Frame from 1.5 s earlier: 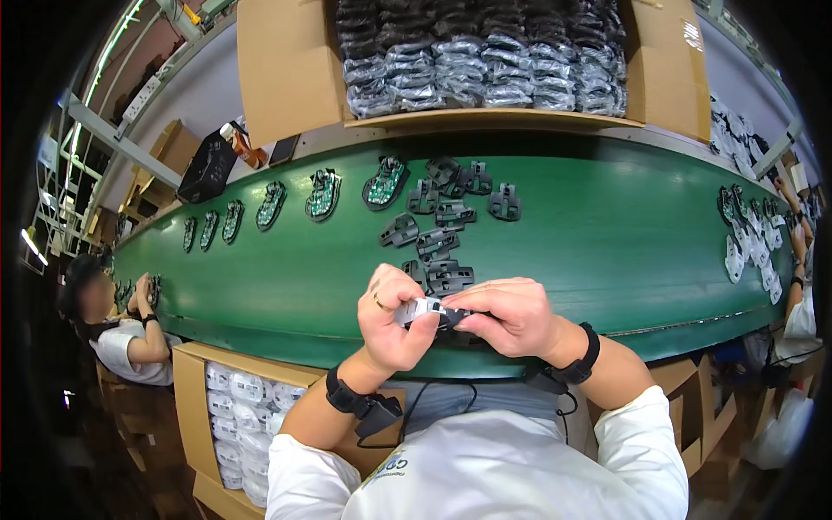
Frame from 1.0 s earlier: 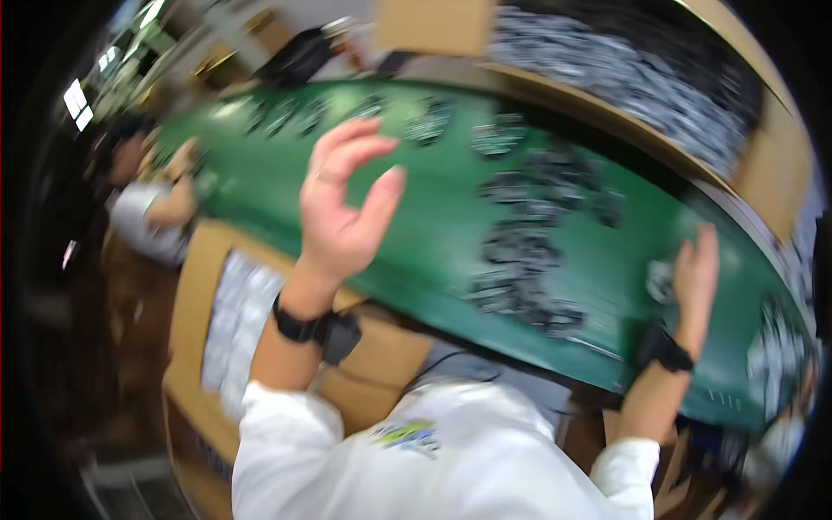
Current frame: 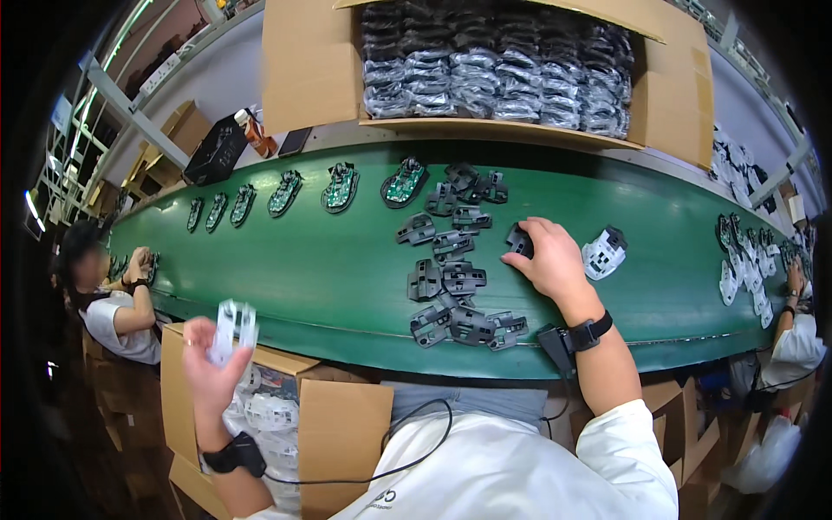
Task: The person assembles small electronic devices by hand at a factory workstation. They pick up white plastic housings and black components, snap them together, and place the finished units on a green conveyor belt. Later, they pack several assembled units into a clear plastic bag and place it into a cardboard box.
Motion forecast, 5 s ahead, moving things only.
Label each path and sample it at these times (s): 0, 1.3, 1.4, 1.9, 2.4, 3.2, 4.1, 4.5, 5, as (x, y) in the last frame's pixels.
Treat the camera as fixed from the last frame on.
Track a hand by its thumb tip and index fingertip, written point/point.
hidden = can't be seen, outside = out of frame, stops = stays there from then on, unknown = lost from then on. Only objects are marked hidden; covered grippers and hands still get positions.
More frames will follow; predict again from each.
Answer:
white mouse housing: (234, 331) (440, 291) (446, 279) (435, 307) (607, 266) (571, 244) stops
white mouse housing: hidden hidden hidden hidden hidden (239, 377) (294, 336) (376, 247) (373, 284)
black plastic insert: (520, 240) (471, 283) (476, 280) (461, 313) (515, 276) (585, 225) stops
black plastic insert: hidden hidden hidden hidden hidden hidden hidden (459, 219) (449, 261)
pile of black plastic inserts: (455, 260) (455, 260) (455, 260) (455, 260) (455, 260) (289, 262) (284, 262) (305, 260) (305, 260)
left hand: (251, 351)/(228, 329) (465, 309)/(453, 272) (453, 290)/(448, 263) (443, 310)/(435, 301) (313, 269)/(302, 231) (254, 397)/(236, 372) (306, 349)/(283, 326) (381, 237)/(370, 233) (384, 304)/(375, 275)
right hand: (507, 257)/(522, 222) (450, 318)/(461, 274) (450, 302)/(465, 263) (460, 330)/(456, 306) (595, 210)/(609, 204) (307, 297)/(295, 245) (315, 284)/(313, 238) (469, 243)/(455, 196) (446, 286)/(440, 246)

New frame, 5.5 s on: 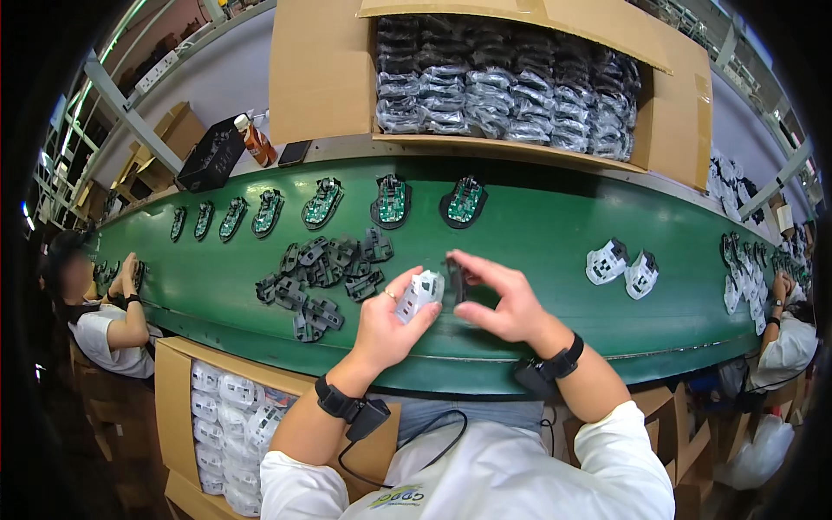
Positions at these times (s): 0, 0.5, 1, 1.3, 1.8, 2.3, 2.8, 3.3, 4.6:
white mouse housing: (419, 295) (418, 315) (426, 322) (416, 323) (528, 275) (572, 267) stops
black plastic insert: (454, 281) (436, 306) (449, 315) (443, 322) (525, 245) (570, 241) stops
black plastic insert: hidden hidden hidden hidden hidden (416, 263) (435, 286) (481, 275) (445, 275)
pile of black plastic inserts: (322, 277) (322, 277) (322, 277) (322, 277) (322, 277) (322, 277) (321, 280) (249, 270) (247, 285)
left hand: (432, 307)/(420, 273) (445, 328)/(424, 276) (456, 331)/(436, 292) (424, 325)/(431, 307) (404, 294)/(398, 259) (441, 291)/(441, 285) (395, 313)/(401, 275) (281, 284)/(276, 253) (434, 295)/(422, 278)
right hand: (456, 316)/(454, 256) (440, 335)/(440, 279) (436, 347)/(435, 303) (452, 332)/(444, 312) (541, 226)/(556, 215) (441, 312)/(430, 269) (435, 311)/(429, 289) (494, 253)/(494, 241) (447, 295)/(439, 259)

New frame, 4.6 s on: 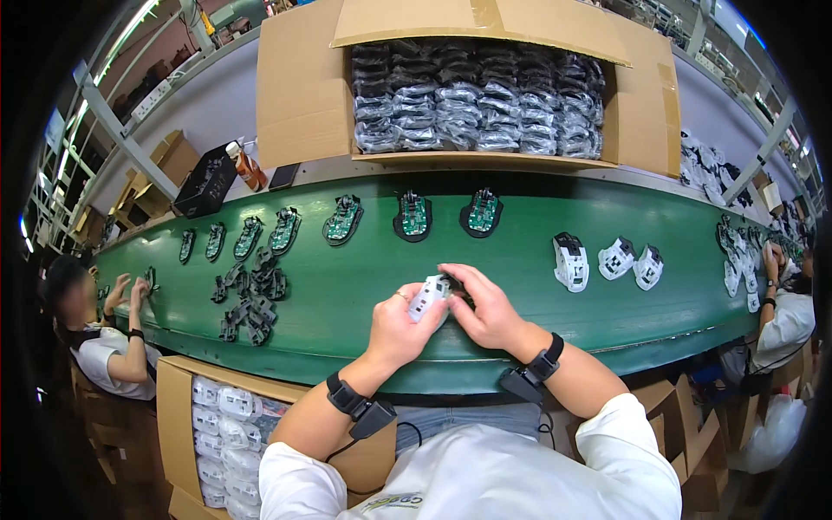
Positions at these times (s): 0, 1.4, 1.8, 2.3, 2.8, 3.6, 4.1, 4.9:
white mouse housing: (428, 298) (498, 293) (519, 286) stops
white mouse housing: hidden hidden hidden hidden hidden (388, 302) (393, 320) (376, 331)
black plastic insert: (451, 283) (500, 265) (516, 262) stops
black plastic insert: hidden hidden (381, 302) hidden hidden (435, 288) (407, 308) (398, 335)
left hand: (442, 302)/(429, 287) (332, 274)/(313, 252) (374, 303)/(381, 293) (215, 409)/(207, 382) (228, 434)/(209, 402) (400, 310)/(387, 297) (412, 318)/(393, 325) (385, 332)/(386, 321)
right hand: (455, 302)/(445, 267) (517, 246)/(521, 240) (416, 328)/(395, 296) (445, 331)/(418, 306) (444, 318)/(446, 273) (427, 317)/(431, 270) (412, 350)/(408, 301) (408, 342)/(396, 326)

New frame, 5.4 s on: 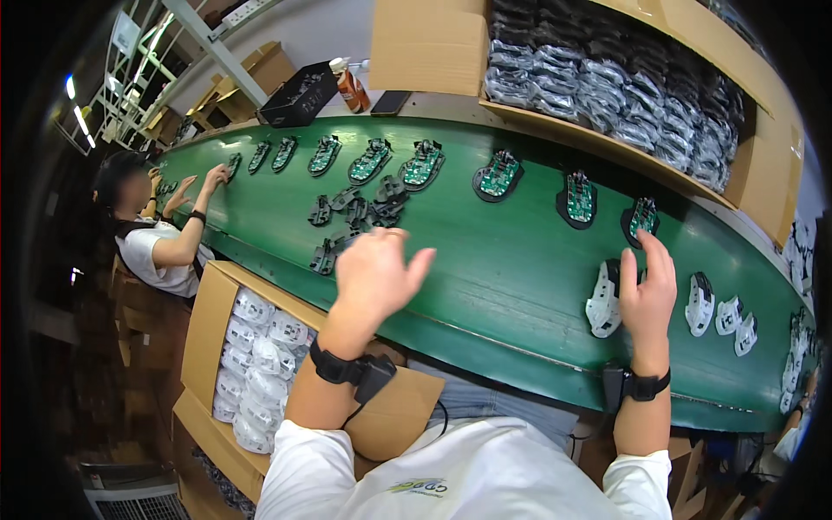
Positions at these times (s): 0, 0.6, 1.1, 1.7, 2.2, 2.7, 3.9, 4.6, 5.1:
white mouse housing: hidden (263, 362) (286, 328) (448, 281) (483, 306) (498, 298) hidden (578, 292) (578, 292)
white mouse housing: hidden hidden hidden hidden hidden hidden hidden (247, 336) (440, 246)
black plastic insert: hidden (527, 305) (524, 304) (519, 286) (518, 303) (511, 302) hidden (594, 269) (594, 269)
black plastic insert: hidden hidden hidden hidden hidden hidden hidden (437, 269) (489, 273)
left hand: (422, 258)/(400, 239) (496, 325)/(486, 259) (303, 326)/(271, 331) (451, 288)/(445, 252) (492, 325)/(490, 290) (491, 310)/(503, 271) (300, 276)/(292, 271) (273, 349)/(230, 324) (455, 276)/(445, 226)
right hand: (632, 251)/(640, 235) (527, 327)/(525, 276) (522, 326)/(532, 275) (521, 315)/(527, 264) (497, 323)/(510, 280) (495, 318)/(509, 272) (544, 271)/(542, 244) (424, 268)/(432, 258) (487, 295)/(501, 249)

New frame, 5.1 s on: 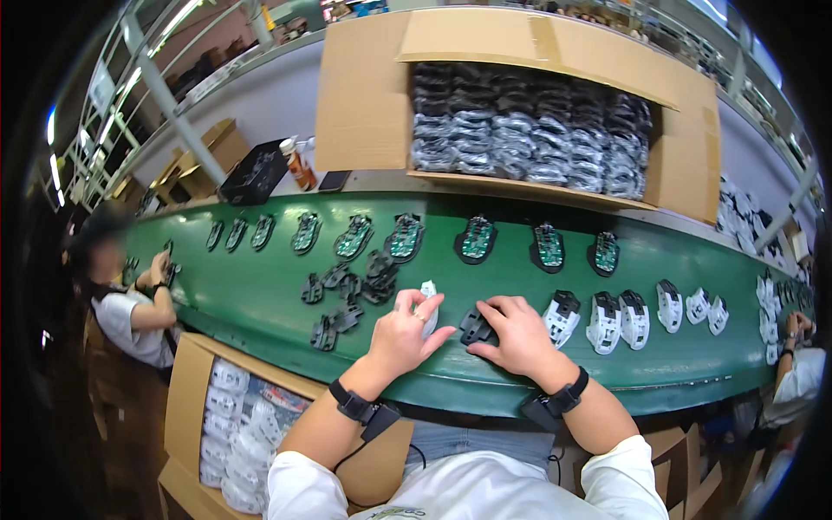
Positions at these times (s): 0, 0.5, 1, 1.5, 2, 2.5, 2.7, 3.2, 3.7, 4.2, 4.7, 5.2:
white mouse housing: (428, 307) (440, 324) (445, 347) (445, 342) (459, 337) (527, 319) stops
white mouse housing: hidden hidden hidden hidden hidden hidden hidden hidden (265, 402) (422, 310) (428, 327) (429, 348)
black plastic insert: (474, 326) (464, 315) (469, 344) (461, 344) (462, 312) (530, 298) stops
black plastic insert: hidden hidden hidden hidden hidden (458, 319) (461, 321) (466, 340) (458, 352) (462, 308) (451, 320) (449, 341)
left hand: (444, 333)/(431, 288) (440, 341)/(439, 310) (451, 357)/(454, 335) (447, 352)/(447, 333) (429, 324)/(414, 289) (433, 352)/(437, 340) (430, 353)/(432, 343) (342, 325)/(336, 313) (267, 410)/(244, 398) (423, 315)/(398, 311) (430, 334)/(421, 309) (441, 353)/(428, 327)
right hand: (475, 348)/(483, 304) (464, 344)/(467, 301) (453, 371)/(453, 331) (448, 367)/(448, 317) (479, 315)/(476, 309) (470, 338)/(460, 306) (467, 342)/(458, 317) (468, 370)/(450, 328) (450, 373)/(450, 327) (457, 328)/(460, 291) (445, 340)/(448, 303) (437, 360)/(444, 323)

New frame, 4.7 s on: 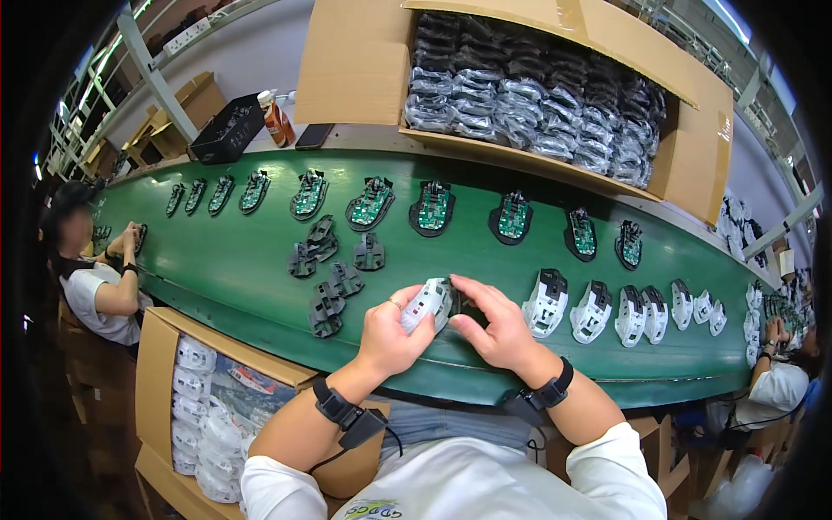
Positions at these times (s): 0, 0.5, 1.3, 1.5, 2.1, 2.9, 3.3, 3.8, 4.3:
white mouse housing: (426, 305) (426, 328) (471, 304) (482, 298) (509, 282) stops
white mouse housing: hidden hidden hidden hidden hidden (189, 356) (161, 357) (401, 290) (401, 305)
black plastic insert: (454, 299) (450, 322) (475, 276) (488, 264) (499, 257) stops
black plastic insert: (369, 252) (369, 252) (369, 252) (394, 259) (444, 308) (449, 311) (445, 301) (454, 269) (418, 297)
left hand: (430, 316)/(420, 286) (445, 339)/(430, 307) (405, 298)/(390, 254) (414, 311)/(407, 274) (229, 316)/(223, 312) (198, 354)/(174, 358) (179, 351)/(147, 338) (399, 311)/(397, 258) (414, 321)/(405, 269)
right hand: (450, 324)/(454, 280) (439, 346)/(447, 303) (489, 276)/(490, 258) (496, 284)/(493, 254) (464, 289)/(451, 285) (444, 324)/(445, 300) (445, 317)/(448, 279) (442, 296)/(448, 253) (419, 324)/(419, 279)

